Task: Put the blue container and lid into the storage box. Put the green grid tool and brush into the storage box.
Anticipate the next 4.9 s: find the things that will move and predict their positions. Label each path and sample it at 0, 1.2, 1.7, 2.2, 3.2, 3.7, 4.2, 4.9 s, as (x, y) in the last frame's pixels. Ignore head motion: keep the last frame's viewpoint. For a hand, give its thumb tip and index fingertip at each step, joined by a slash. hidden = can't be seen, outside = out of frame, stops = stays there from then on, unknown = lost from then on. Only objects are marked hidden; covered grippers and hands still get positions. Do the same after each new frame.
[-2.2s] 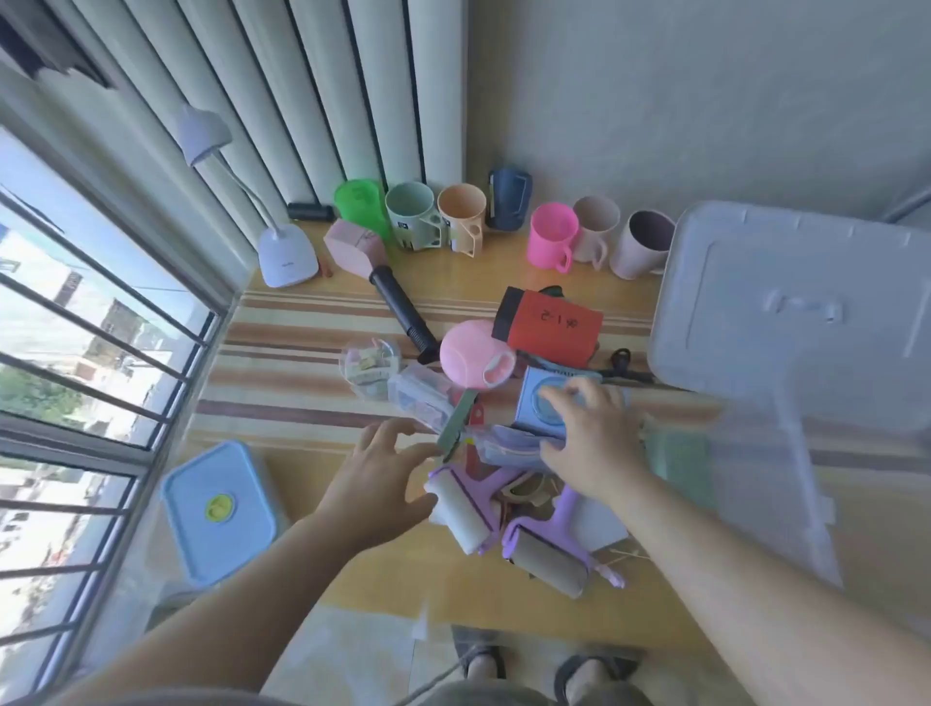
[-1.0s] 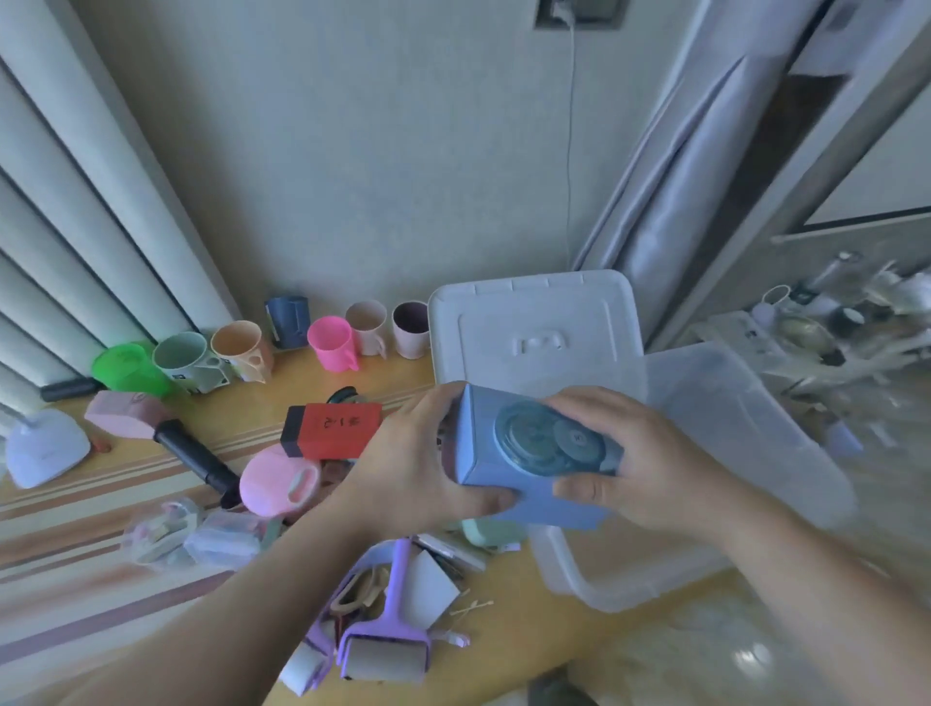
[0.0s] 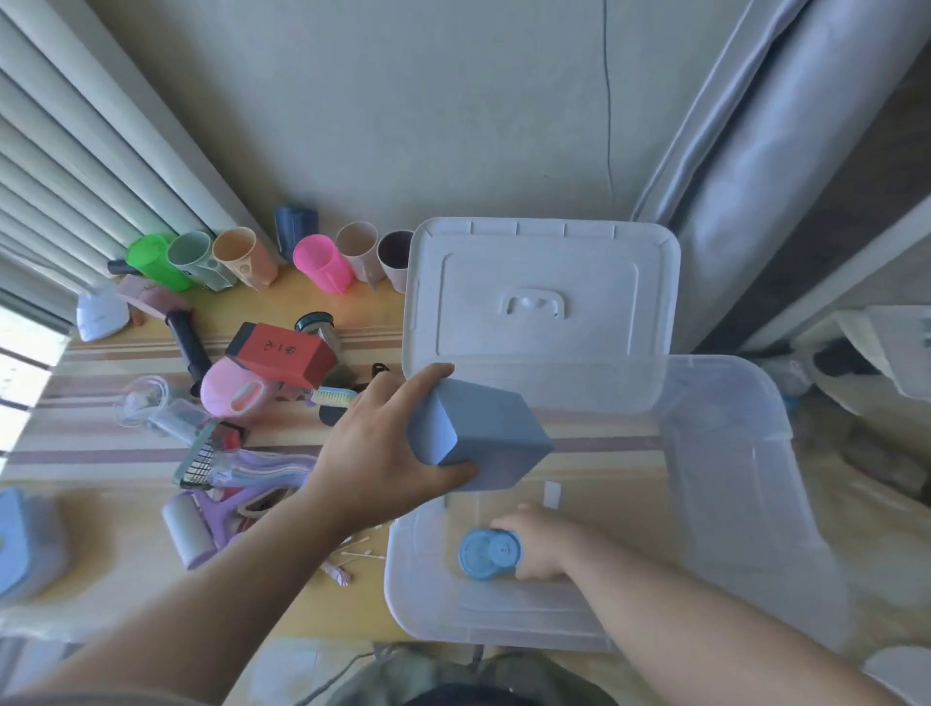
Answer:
dark green grid tray: (201, 456) (201, 456) (201, 456) (212, 427) (264, 375) (435, 428) (467, 461) (558, 458)
plastic-wrapped brush pack: (266, 469) (266, 469) (266, 469) (258, 467) (370, 400) (509, 490) (480, 513) (530, 512)
left hand: (468, 469)/(443, 365) (427, 537)/(449, 505) (309, 472)/(319, 446) (204, 494)/(218, 457) (249, 429)/(221, 417) (418, 474)/(435, 393) (458, 515)/(468, 420) (526, 523)/(533, 442)
right hand: (522, 571)/(505, 548) (482, 469)/(479, 412) (504, 437)/(490, 369) (277, 483)/(269, 442) (354, 416)/(367, 406) (547, 521)/(538, 507) (509, 509)/(510, 500) (567, 495)/(566, 425)

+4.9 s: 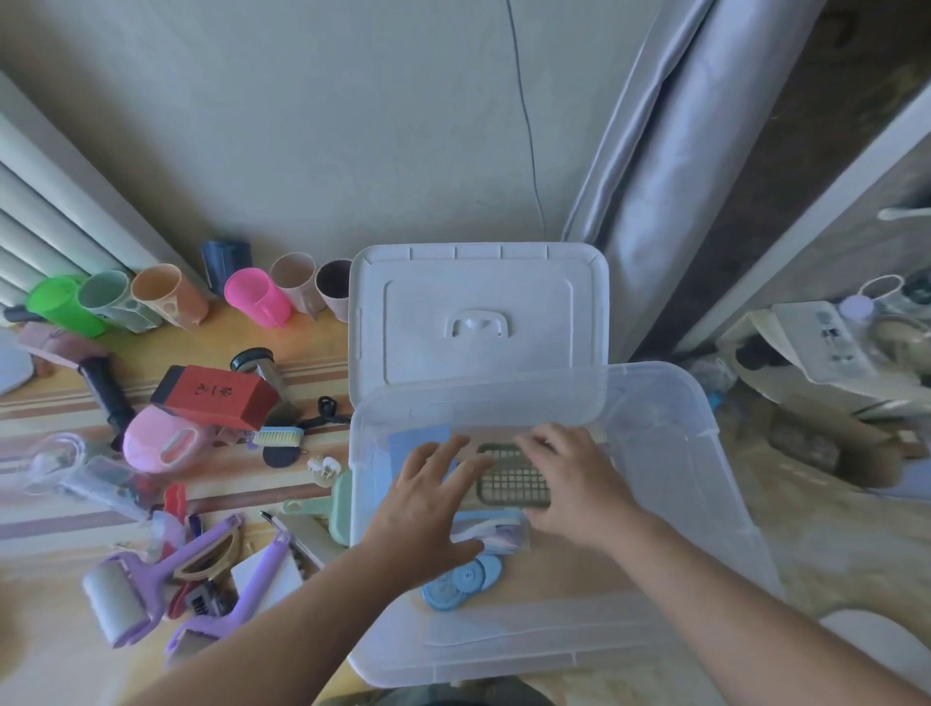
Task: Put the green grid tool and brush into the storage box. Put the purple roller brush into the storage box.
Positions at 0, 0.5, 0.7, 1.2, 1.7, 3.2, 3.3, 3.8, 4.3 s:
dark green grid tray: (512, 476) (486, 474) (495, 469) stops
purple lint roller with gray roll: (218, 629) (218, 629) (218, 629) (218, 629) (228, 644) (564, 468) (555, 465) (565, 461) (565, 461)
purple lint roller with white roll: (121, 600) (121, 600) (121, 600) (121, 600) (139, 591) (453, 513) (456, 514) (522, 506) (624, 567)
left hand: (485, 547)/(485, 464) (435, 540)/(443, 477) (431, 534)/(440, 478) (218, 529)/(215, 490) (145, 619)/(144, 535) (467, 573)/(476, 469) (476, 574)/(479, 469) (546, 583)/(543, 473) (452, 585)/(470, 529)
right hand: (524, 513)/(517, 443) (501, 499)/(494, 447) (502, 483)/(503, 436) (278, 496)/(261, 472) (262, 599)/(247, 596) (561, 489)/(578, 495) (548, 457)/(565, 465) (571, 523)/(572, 514) (616, 539)/(611, 531)

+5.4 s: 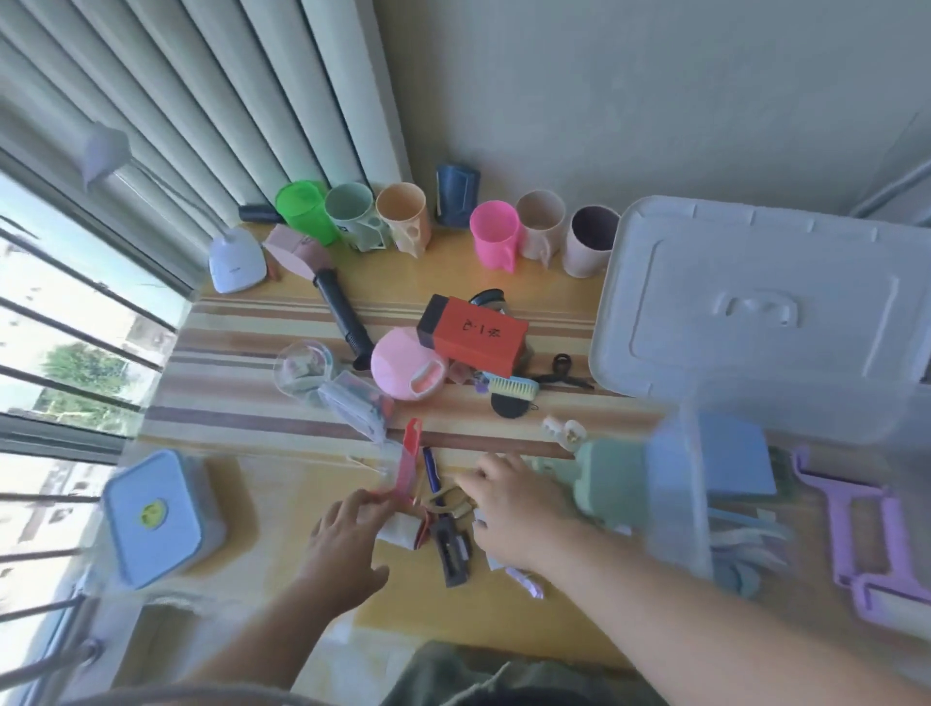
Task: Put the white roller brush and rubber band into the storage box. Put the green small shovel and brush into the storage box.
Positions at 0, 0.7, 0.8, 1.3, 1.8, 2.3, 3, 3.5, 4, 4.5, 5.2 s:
red-handled white lint roller: (400, 525) (367, 500) (379, 484) (891, 493) (898, 539) (910, 502) (903, 497) stops
tan hair claw clip: (449, 501) (443, 469) (465, 450) (923, 523) (822, 605) (844, 608) stops
small green dustpan: (611, 482) (611, 482) (611, 482) (611, 482) (611, 482) (611, 482) (611, 482) (611, 482) (624, 467) (521, 468) (554, 417)
left hand: (387, 567)/(399, 497) (356, 532)/(363, 489) (371, 516)/(376, 466) (825, 488)/(896, 455) (907, 577)/(918, 519) outside (840, 593)/(865, 541) (594, 484)/(595, 441) (413, 533)/(421, 489) (434, 500)/(456, 464) (498, 495)/(521, 466)
right hand: (485, 512)/(463, 480) (447, 485)/(441, 450) (465, 472)/(461, 433) outside (853, 641)/(822, 589) outside outside (711, 485)/(700, 430) (563, 480)/(539, 466) (537, 444)/(523, 425) (613, 432)/(626, 415)

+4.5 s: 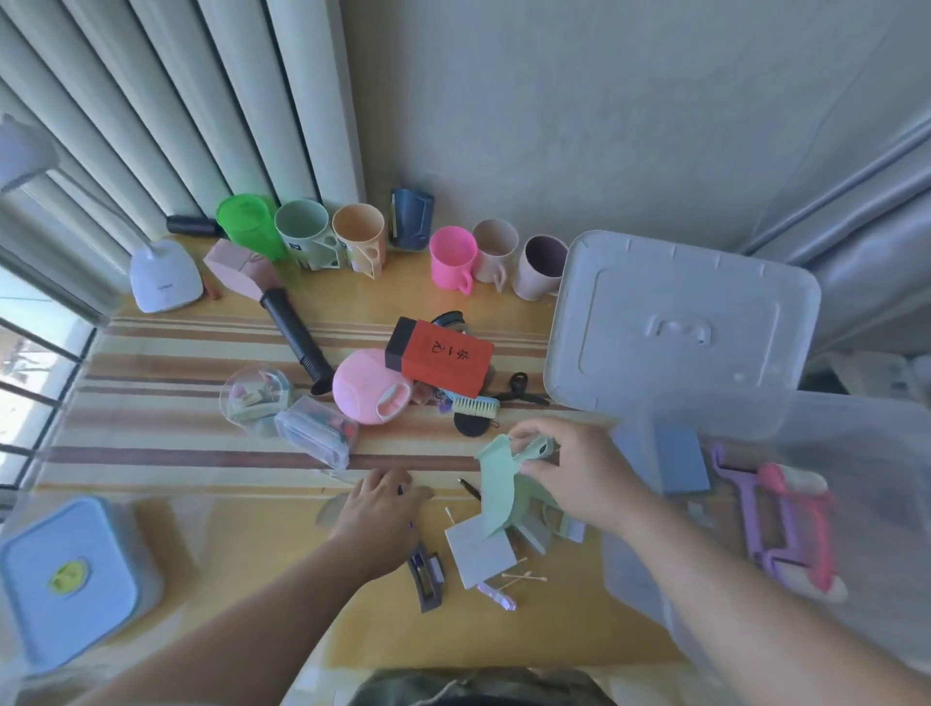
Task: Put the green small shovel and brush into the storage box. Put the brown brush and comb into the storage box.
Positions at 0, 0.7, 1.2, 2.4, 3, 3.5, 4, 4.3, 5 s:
small green dustpan: (508, 485) (536, 433) (636, 470) (681, 572) stops
gray-brown oblong brush: (532, 527) (532, 527) (536, 526) (800, 566) (719, 517) (714, 513) stops
cream hair claw clip: (526, 446) (526, 446) (526, 446) (526, 446) (526, 446) (523, 445) (519, 443) (517, 442) (464, 509)
left hand: (413, 524)/(432, 485) (477, 513)/(496, 482) (522, 529)/(522, 487) (797, 582)/(802, 528) (737, 571)/(741, 538) (714, 495)/(708, 460) (461, 545)/(466, 509) (375, 536)/(398, 497) (425, 586)/(417, 570)
right hand: (524, 461)/(512, 443) (592, 446)/(606, 430) (711, 527)/(726, 504) (830, 601)/(800, 542) (770, 540)/(749, 512) (755, 488)/(751, 450) (534, 458)/(518, 425) (524, 467)/(521, 440) (476, 520)/(466, 492)

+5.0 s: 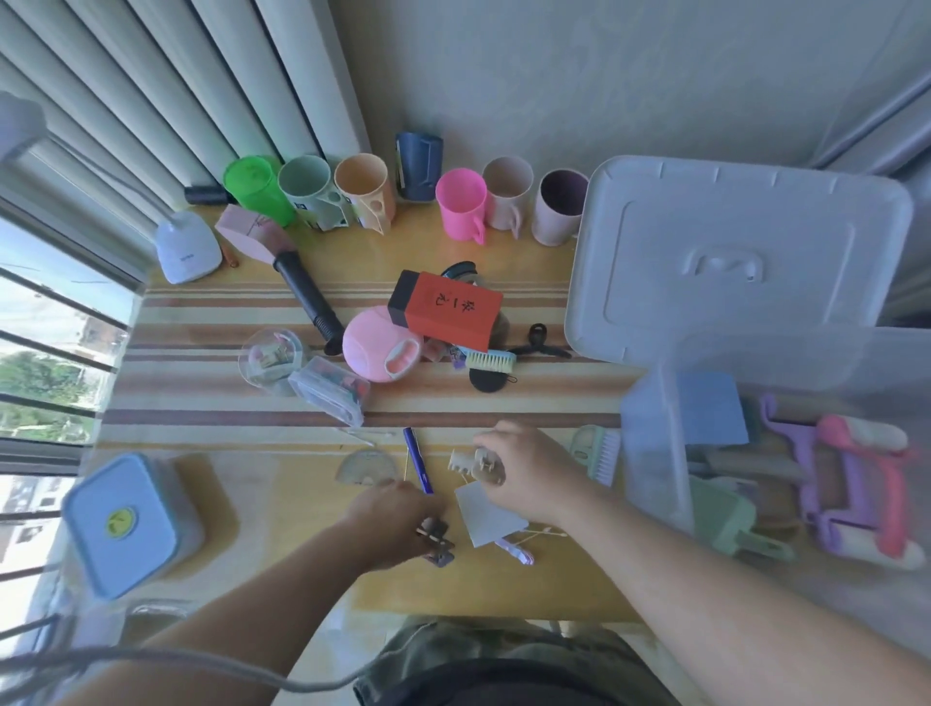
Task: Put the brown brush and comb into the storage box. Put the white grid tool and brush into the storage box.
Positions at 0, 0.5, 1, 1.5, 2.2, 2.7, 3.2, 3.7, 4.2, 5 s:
cream hair claw clip: (474, 464) (758, 401) (800, 558) (816, 553) (840, 547) stops
dark brown toothed hair clip: (435, 542) (649, 406) (801, 503) (842, 525) (787, 496) stops
white grid holder: (489, 512) (489, 512) (489, 512) (489, 512) (489, 512) (489, 512) (501, 505) (451, 454) (440, 463) (770, 416)
small green hand broom: (595, 453) (595, 453) (595, 453) (595, 453) (595, 453) (595, 453) (595, 453) (578, 438) (530, 460) (888, 449)
left hand: (436, 539)/(429, 523) (680, 414)/(669, 371) (827, 522)/(831, 488) (870, 557)/(874, 456) (804, 524)/(807, 476) (811, 463)/(815, 400) (499, 548)/(508, 476) (433, 435)/(445, 431) (450, 503)/(441, 443) (845, 489)/(807, 384)
right hand: (483, 475)/(474, 447) (780, 428)/(776, 378) (848, 574)/(799, 539) (877, 558)/(840, 501) (835, 521)/(828, 498) (824, 473)/(821, 414) (535, 476)/(518, 444) (561, 459)/(547, 423) (533, 413)/(525, 381) outside/(920, 454)

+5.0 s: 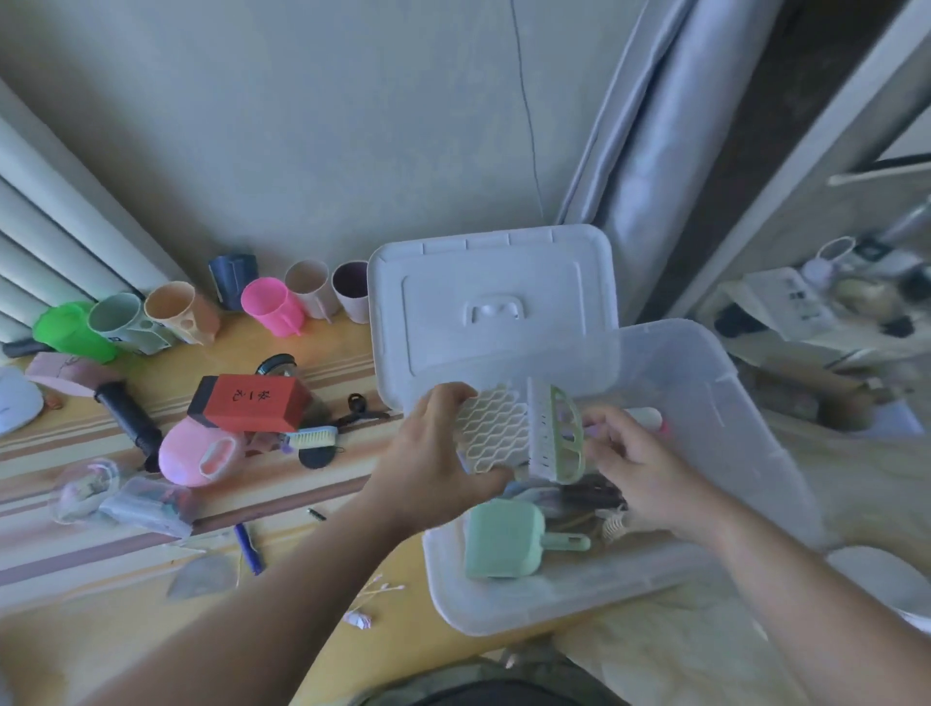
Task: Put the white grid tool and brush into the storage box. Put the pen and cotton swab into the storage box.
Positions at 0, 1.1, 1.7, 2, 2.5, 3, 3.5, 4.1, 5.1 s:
white grid holder: (492, 428) (534, 436) (524, 432) stops
small green hand broom: (556, 432) (586, 516) (578, 516) stops
blue pen: (249, 549) (249, 549) (249, 549) (250, 551) (253, 555) (251, 532) (282, 536) (297, 562) (541, 548)
black and silver pen: (317, 514) (317, 514) (317, 514) (317, 514) (335, 524) (306, 498) (295, 523) (299, 536) (539, 540)
clear plastic protractor: (201, 576) (201, 576) (201, 576) (201, 576) (201, 576) (201, 576) (201, 576) (227, 574) (482, 460)
left hand: (505, 474)/(472, 398) (539, 475)/(559, 440) (454, 465)/(449, 427) (289, 537)/(288, 498) (254, 579)/(249, 593) (254, 557)/(233, 542) (264, 555)/(261, 553) (185, 595)/(198, 552) (472, 457)/(491, 448)
right hand: (580, 438)/(566, 430) (618, 503)/(609, 492) (507, 435)/(504, 409) (318, 493)/(317, 460) (345, 533)/(347, 530) (301, 525)/(299, 516) (270, 545)/(268, 529) (290, 572)/(275, 560) (578, 551)/(565, 560)

